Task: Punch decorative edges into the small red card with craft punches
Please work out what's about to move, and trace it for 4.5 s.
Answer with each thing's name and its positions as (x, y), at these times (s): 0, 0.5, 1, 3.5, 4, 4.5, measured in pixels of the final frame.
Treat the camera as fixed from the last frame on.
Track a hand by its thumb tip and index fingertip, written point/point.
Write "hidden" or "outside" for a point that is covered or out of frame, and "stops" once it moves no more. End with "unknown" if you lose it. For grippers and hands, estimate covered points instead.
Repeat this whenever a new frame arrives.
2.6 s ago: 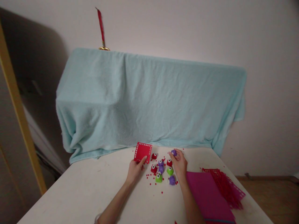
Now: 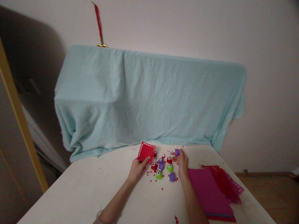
purple one-eyed craft punch: (177, 152) (174, 152) (175, 151) (175, 167) stops
right hand: (181, 150)/(175, 152) (179, 150)/(175, 152) (173, 150)/(174, 149) unknown

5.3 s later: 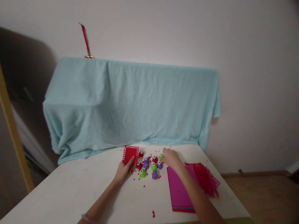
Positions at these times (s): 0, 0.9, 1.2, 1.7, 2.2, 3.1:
small red card with punched edges: (131, 156) (135, 145) (139, 148) (141, 148) (141, 148) (139, 151)
left hand: (134, 156)/(135, 159) (139, 146)/(140, 152) (142, 150)/(142, 157) (143, 150)/(143, 157) (143, 151)/(143, 158) (141, 153)/(142, 153)
right hand: (163, 157)/(164, 153) (160, 158)/(161, 155) (161, 158)/(161, 155) (161, 158)/(161, 155) (161, 158)/(161, 155) (173, 149)/(176, 153)

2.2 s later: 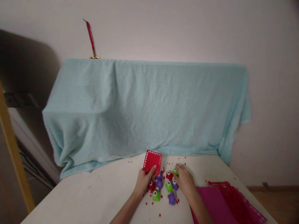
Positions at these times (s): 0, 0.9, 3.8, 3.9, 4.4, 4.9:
small red card with punched edges: (153, 162) (150, 166) (144, 160) (144, 161) (145, 161) (147, 159)
left hand: (156, 166)/(155, 175) (154, 168)/(153, 168) (145, 162)/(144, 171) (144, 162)/(144, 171) (146, 162)/(144, 171) (148, 160)/(146, 170)
right hand: (176, 173)/(176, 169) (192, 164)/(196, 169) (189, 162)/(190, 169) (189, 162)/(190, 169) (189, 163)/(191, 170) (189, 160)/(189, 169)

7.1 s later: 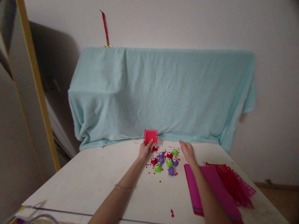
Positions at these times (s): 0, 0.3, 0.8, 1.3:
right hand: (180, 141)/(183, 150) (172, 148)/(174, 150) (179, 150)/(180, 153) (171, 156)/(172, 159)

